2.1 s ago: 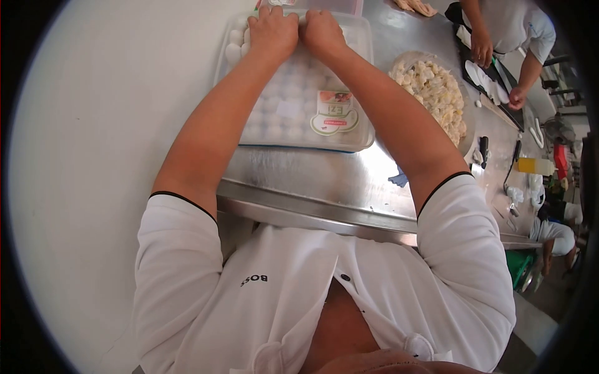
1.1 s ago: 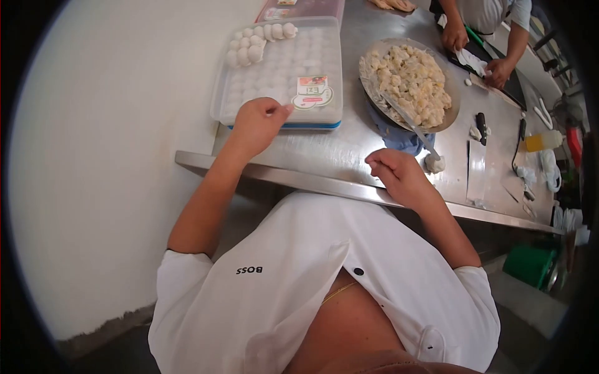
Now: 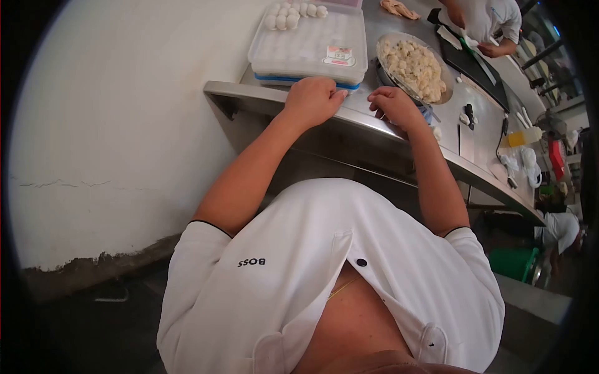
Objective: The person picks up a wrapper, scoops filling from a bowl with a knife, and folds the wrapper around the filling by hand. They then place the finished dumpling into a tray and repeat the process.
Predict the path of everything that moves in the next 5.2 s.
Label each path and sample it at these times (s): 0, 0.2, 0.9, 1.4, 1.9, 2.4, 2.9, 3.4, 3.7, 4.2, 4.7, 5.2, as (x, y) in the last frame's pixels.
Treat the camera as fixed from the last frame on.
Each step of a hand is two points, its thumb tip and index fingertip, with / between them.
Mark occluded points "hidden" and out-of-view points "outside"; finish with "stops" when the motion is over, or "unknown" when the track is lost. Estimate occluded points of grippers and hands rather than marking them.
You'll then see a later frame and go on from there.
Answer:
pile of white dumpling wrappers: hidden hidden (359, 41) (350, 38) (339, 29) (343, 29) (340, 26) (338, 25) stops
left hand: (345, 91)/(328, 97) (344, 93)/(327, 98) (346, 81)/(326, 89) (347, 84)/(330, 90) (334, 43)/(320, 45) (353, 44)/(343, 52) (351, 32)/(354, 38) (352, 32)/(352, 38) (352, 35)/(352, 40) (353, 41)/(355, 47) (356, 40)/(355, 48) (358, 45)/(357, 51)
right hand: (371, 96)/(369, 100) (374, 94)/(374, 100) (374, 105)/(376, 105) (374, 41)/(373, 41) (359, 38)/(368, 37) (362, 32)/(367, 33) (361, 31)/(365, 31) (358, 31)/(358, 32) (358, 27)/(359, 31) (358, 27)/(359, 30) (355, 34)/(355, 33) (361, 23)/(358, 24)

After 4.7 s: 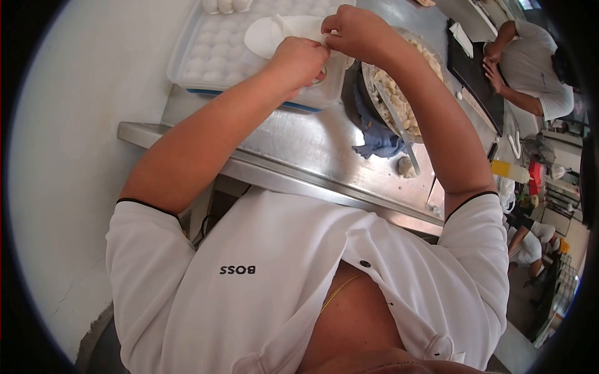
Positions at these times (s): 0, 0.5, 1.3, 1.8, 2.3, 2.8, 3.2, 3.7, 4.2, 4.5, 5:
pile of white dumpling wrappers: (295, 28) (297, 29) (300, 28) (325, 41) (327, 41) (331, 40) (337, 40) (339, 43) (281, 37) stops
left hand: (333, 48)/(330, 57) (334, 57)/(332, 63) (330, 54)/(324, 63) (318, 28)/(315, 18) (321, 28)/(314, 15) (323, 34)/(321, 18) (333, 42)/(333, 26) (331, 41)/(326, 24) (344, 51)/(348, 35) unknown
right hand: (334, 38)/(335, 32) (348, 21)/(344, 19) (348, 21)/(351, 24) (351, 25)/(350, 23) (367, 25)/(361, 27) (354, 27)/(360, 31) (366, 35)/(364, 35) (383, 46)/(379, 42) (366, 44)/(360, 45) (357, 53)/(355, 51) (355, 51)/(355, 51)

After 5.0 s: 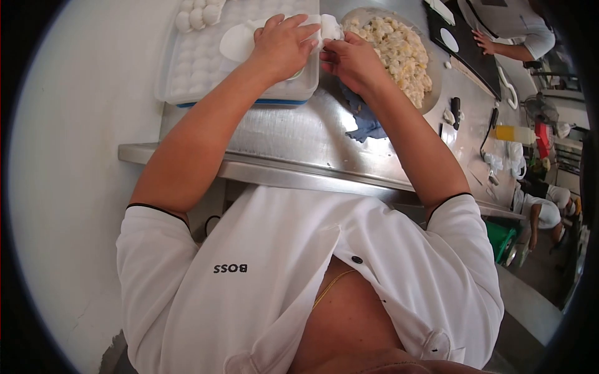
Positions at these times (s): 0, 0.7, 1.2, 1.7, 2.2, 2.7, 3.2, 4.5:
pile of white dumpling wrappers: (245, 40) (244, 40) (247, 40) (247, 39) (246, 37) (303, 38) (249, 37) (273, 42)
thin white dumpling wrapper: hidden (338, 32) (345, 23) (333, 25) (334, 19) (344, 17) (404, 26) (283, 115)
left hand: (311, 41)/(314, 25) (310, 41)/(321, 27) (310, 42)/(322, 32) (311, 42)/(319, 35) (319, 21)/(314, 11) (309, 18)/(300, 18) (315, 21)/(309, 13) (269, 101)/(283, 90)
right hand: (325, 37)/(325, 37) (339, 43)/(336, 40) (347, 34)/(341, 29) (335, 25)/(333, 24) (337, 22)/(336, 17) (349, 21)/(349, 13) (408, 26)/(410, 20) (291, 103)/(301, 93)

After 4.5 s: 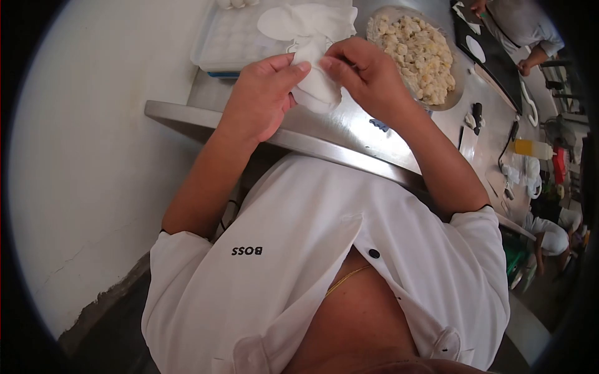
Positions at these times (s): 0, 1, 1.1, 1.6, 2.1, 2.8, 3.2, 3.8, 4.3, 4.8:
thin white dumpling wrapper: (314, 77) (313, 81) (311, 76) (316, 86) (323, 99) (311, 88) (307, 81) (296, 97) (275, 102) (224, 97)
thin white dumpling wrapper: hidden hidden hidden hidden hidden hidden hidden (333, 76) (313, 72) (306, 47)
left hand: (303, 60)/(317, 57) (293, 62)/(311, 59) (288, 63)/(305, 59) (312, 77)/(312, 72) (323, 81)/(317, 74) (287, 57)/(297, 57) (278, 53)/(288, 51) (273, 60)/(288, 62) (254, 78)/(270, 76) (189, 80)/(208, 67)
right hand: (323, 66)/(333, 61) (333, 59)/(327, 62) (338, 52)/(329, 56) (331, 67)/(327, 62) (334, 71)/(329, 67) (326, 76)/(318, 70) (332, 66)/(327, 68) (341, 57)/(328, 59) (319, 51)/(309, 55) (307, 53)/(304, 36)

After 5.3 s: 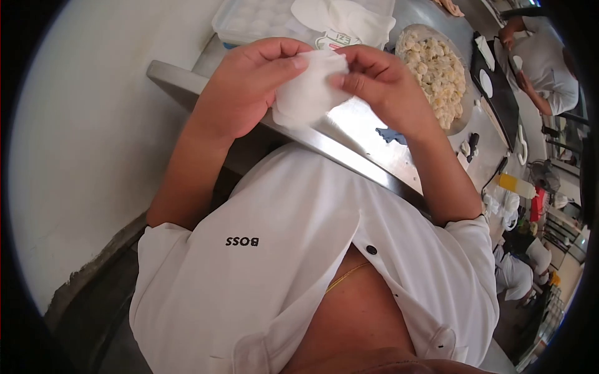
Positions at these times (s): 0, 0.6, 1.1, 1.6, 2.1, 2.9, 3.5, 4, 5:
thin white dumpling wrapper: (309, 89) (333, 84) (330, 79) (328, 82) (332, 80) (331, 79) (410, 37) (383, 56) (361, 75)
thin white dumpling wrapper: hidden hidden hidden hidden hidden hidden (250, 22) (308, 42) (309, 41)
left hand: (293, 55)/(311, 52) (297, 74)/(317, 70) (316, 74)/(324, 64) (321, 79)/(322, 65) (317, 74)/(318, 62) (313, 68)/(317, 67) outside (288, 57)/(291, 42) (326, 71)/(316, 51)
right hand: (337, 71)/(329, 58) (349, 61)/(348, 54) (332, 89)/(341, 80) (337, 80)/(344, 78) (347, 65)/(341, 73) (350, 63)/(339, 62) (430, 30)/(418, 27) (403, 35)/(392, 35) (369, 51)/(357, 54)

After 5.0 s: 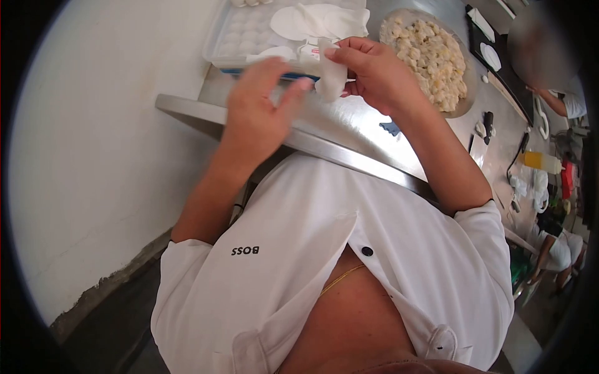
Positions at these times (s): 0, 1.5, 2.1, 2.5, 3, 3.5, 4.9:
thin white dumpling wrapper: (330, 72) (306, 64) (311, 75) (312, 82) (309, 80) (307, 79) (314, 78)
left hand: (293, 77)/(282, 61) (298, 74)/(300, 63) (301, 79)/(304, 68) (297, 80)/(302, 71) (294, 77)/(301, 67) (290, 76)/(296, 65) (299, 76)/(305, 72)
right hand: (329, 48)/(324, 54) (313, 75)/(318, 71) (316, 74)/(317, 74) (316, 71)/(316, 81) (314, 76)/(317, 82) (315, 76)/(315, 82) (320, 65)/(315, 68)

